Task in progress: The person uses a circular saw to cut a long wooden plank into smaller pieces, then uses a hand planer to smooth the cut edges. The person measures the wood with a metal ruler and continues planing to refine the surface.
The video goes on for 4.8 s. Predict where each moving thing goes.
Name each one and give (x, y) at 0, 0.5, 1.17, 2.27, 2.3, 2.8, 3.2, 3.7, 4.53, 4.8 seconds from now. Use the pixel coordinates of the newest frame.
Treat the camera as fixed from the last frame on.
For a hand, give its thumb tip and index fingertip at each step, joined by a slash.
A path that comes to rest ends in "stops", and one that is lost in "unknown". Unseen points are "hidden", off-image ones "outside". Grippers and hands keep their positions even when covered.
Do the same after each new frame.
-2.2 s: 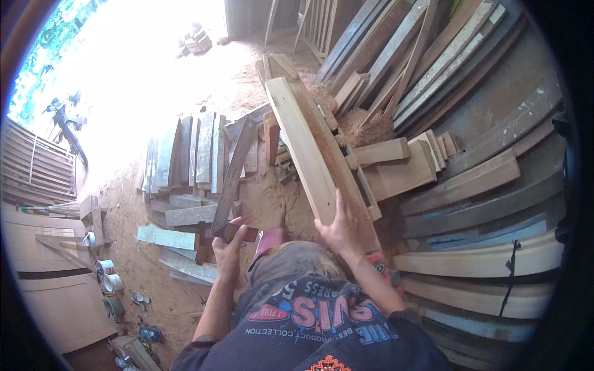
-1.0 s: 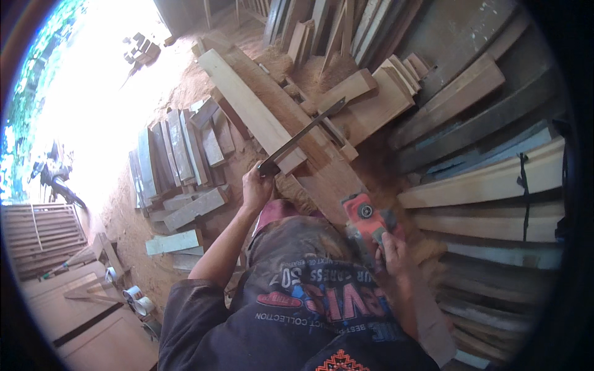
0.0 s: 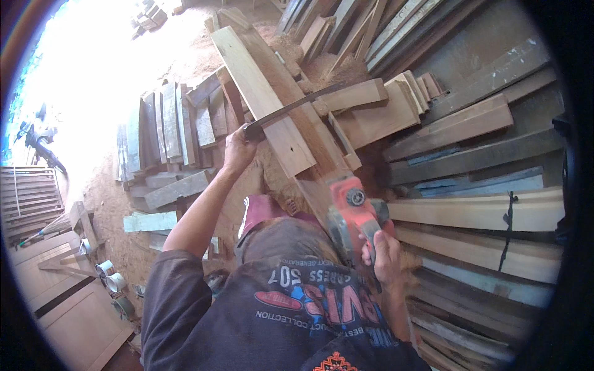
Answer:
metal try square ruler: (292, 107) (253, 109) (192, 130) (185, 144) (185, 143) (190, 136) (313, 151) (312, 146) (316, 149) (292, 136)
red electric hand planer: (360, 221) (293, 157) (234, 69) (229, 85) (224, 80) (235, 50) (387, 197) (385, 229) (342, 203) (316, 173)
left hand: (259, 136)/(259, 129) (236, 152)/(234, 147) (197, 174)/(194, 171) (196, 181)/(193, 179) (196, 180)/(193, 178) (196, 178)/(196, 175) (279, 180)/(276, 173) (278, 173)/(276, 168) (280, 176)/(279, 171) (267, 175)/(266, 171)
right hand: (379, 230)/(361, 240) (334, 168)/(332, 193) (271, 61)/(268, 88) (295, 109)/(298, 136) (290, 101)/(292, 127) (315, 54)/(297, 82) (420, 204)/(399, 211) (399, 226)/(380, 233) (355, 211)/(347, 226) (338, 186)/(337, 209)

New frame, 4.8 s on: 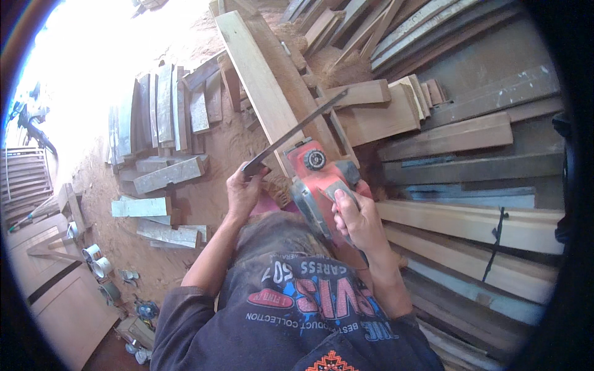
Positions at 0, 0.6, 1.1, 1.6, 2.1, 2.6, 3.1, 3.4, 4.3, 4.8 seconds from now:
metal try square ruler: (292, 132) (210, 124) (206, 124) (193, 126) (200, 122) (313, 146) (298, 121) (278, 76) (260, 44) (262, 49)
red electric hand planer: (325, 185) (282, 111) (324, 190) (303, 151) (297, 98) (382, 228) (366, 226) (362, 221) (326, 198) (307, 161)
left hand: (263, 171)/(262, 166) (210, 172)/(207, 168) (207, 171)/(205, 167) (198, 175)/(196, 172) (199, 175)/(197, 167) (273, 172)/(273, 164) (259, 149)/(260, 142) (242, 103)/(243, 96) (229, 71)/(227, 64) (229, 74)/(230, 67)
right hand: (339, 192)/(335, 214) (291, 78)/(285, 109) (337, 196)/(334, 216) (318, 148)/(319, 175) (332, 76)/(312, 101) (407, 229)/(389, 231) (383, 233)/(369, 236) (378, 233)/(365, 234) (342, 216)/(338, 227) (325, 174)/(321, 192)

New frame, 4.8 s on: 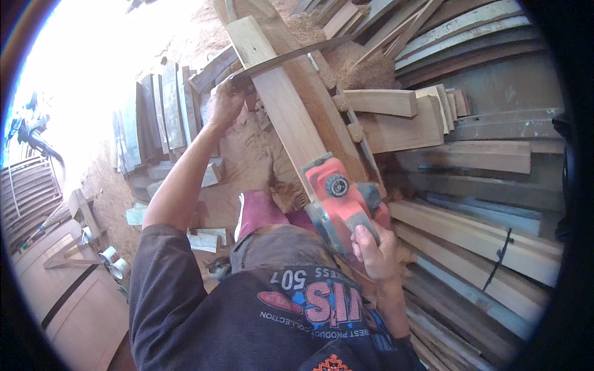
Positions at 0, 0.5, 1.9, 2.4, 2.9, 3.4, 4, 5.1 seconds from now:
metal try square ruler: (283, 58) (225, 48) (258, 126) (227, 167) (169, 168) (339, 167) (339, 166) (323, 166)
red electric hand planer: (342, 209) (323, 162) (241, 29) (297, 47) (409, 244) (396, 268) (390, 266) (359, 241)
left hand: (246, 90)/(246, 79) (219, 95)/(217, 91) (275, 125)/(267, 135) (242, 167)/(237, 172) (176, 199)/(178, 187) (300, 198)/(298, 191) (301, 195)/(299, 188) (289, 202)/(289, 196)
right hand: (359, 226)/(353, 239) (340, 171)/(338, 193) outside/(244, 19) (345, 20)/(321, 46) (437, 245)/(417, 244) (412, 276)/(398, 270) (397, 273)/(387, 270) (374, 240)/(366, 251)

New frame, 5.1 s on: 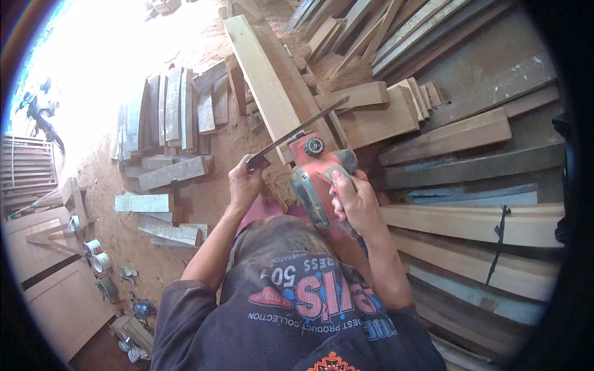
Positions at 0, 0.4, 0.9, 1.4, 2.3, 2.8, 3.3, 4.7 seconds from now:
metal try square ruler: (294, 132) (258, 118) (227, 118) (216, 131) (206, 125) (250, 126) (311, 140) (238, 122)
red electric hand planer: (322, 179) (309, 156) (288, 110) (320, 180) (293, 129) (344, 150) (378, 226) (306, 168)
left hand: (262, 165)/(262, 159) (235, 163)/(235, 158) (216, 168)/(213, 161) (211, 176)/(206, 170) (203, 174)/(198, 167) (226, 173)/(225, 165) (275, 161)/(273, 156) (228, 170)/(226, 165)
right hand: (337, 174)/(333, 196) (324, 141)/(321, 163) (296, 84)/(293, 108) (337, 181)/(334, 202) (305, 110)/(302, 134) (375, 135)/(356, 153) (398, 223)/(382, 230) (318, 166)/(318, 186)

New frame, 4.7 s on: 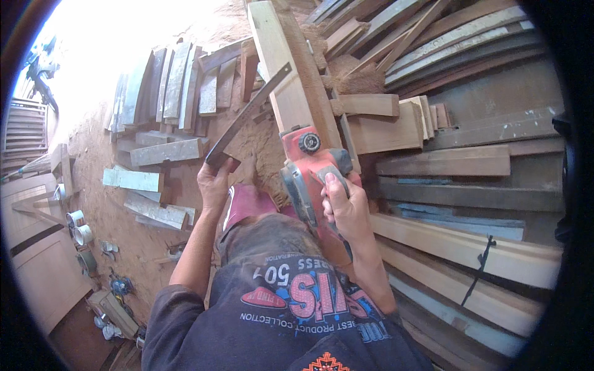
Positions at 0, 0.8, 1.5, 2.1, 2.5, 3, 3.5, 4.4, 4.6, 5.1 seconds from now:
metal try square ruler: (246, 113) (207, 115) (317, 129) (309, 114) (299, 81) (298, 86) (266, 55) (260, 119) (264, 112) (269, 109)
red electric hand planer: (316, 176) (290, 89) (384, 237) (349, 212) (329, 172) (317, 132) (304, 98) (275, 26) (267, 11) outside
left hand: (229, 162)/(227, 156) (203, 166)/(199, 161) (275, 147)/(273, 141) (266, 132)/(270, 122) (260, 100)/(263, 92) (265, 102)/(266, 97) (241, 94)/(241, 88) (276, 131)/(268, 124) (280, 131)/(269, 123) (288, 127)/(273, 123)
right hand: (329, 177)/(324, 196) (308, 65)/(301, 91) (395, 240)/(378, 242) (350, 220)/(339, 225) (336, 195)/(331, 208) (329, 159)/(326, 180) (318, 130)/(314, 147) (292, 50)/(290, 71) (284, 26)/(280, 46) outside

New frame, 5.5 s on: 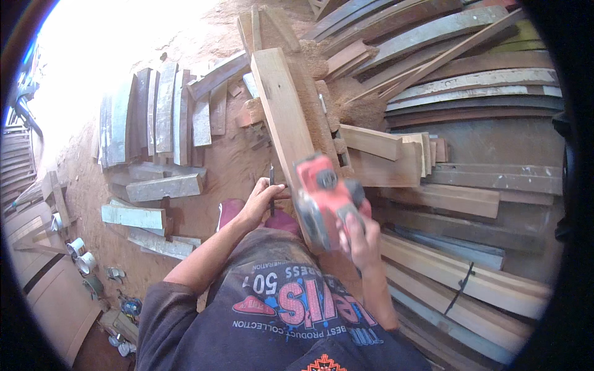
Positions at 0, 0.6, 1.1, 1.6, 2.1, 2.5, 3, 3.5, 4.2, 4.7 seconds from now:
metal try square ruler: (272, 184) (276, 179) (281, 173) (278, 163) (234, 181) (188, 196) (157, 105) (278, 52) (289, 60) (314, 150)
red electric hand planer: (329, 202) (316, 170) (288, 95) (280, 40) (369, 255) (348, 294) (348, 291) (354, 289) stops
left hand: (281, 184)/(278, 184) (288, 202)/(281, 185) (305, 202)/(284, 184) (305, 197)/(284, 181) (246, 194)/(242, 189) (188, 188)/(186, 182) (159, 150)/(154, 140) (240, 77)/(240, 70) (247, 78)/(250, 72) (271, 168)/(271, 162)
right hand: (350, 214)/(340, 229) (335, 171)/(329, 189) (307, 71)/(302, 97) (311, 13)/(297, 38) (387, 268)/(369, 272) (355, 299)/(346, 302) (353, 292)/(351, 294) (287, 190)/(323, 167) (289, 192)/(323, 171) (298, 227)/(337, 202)

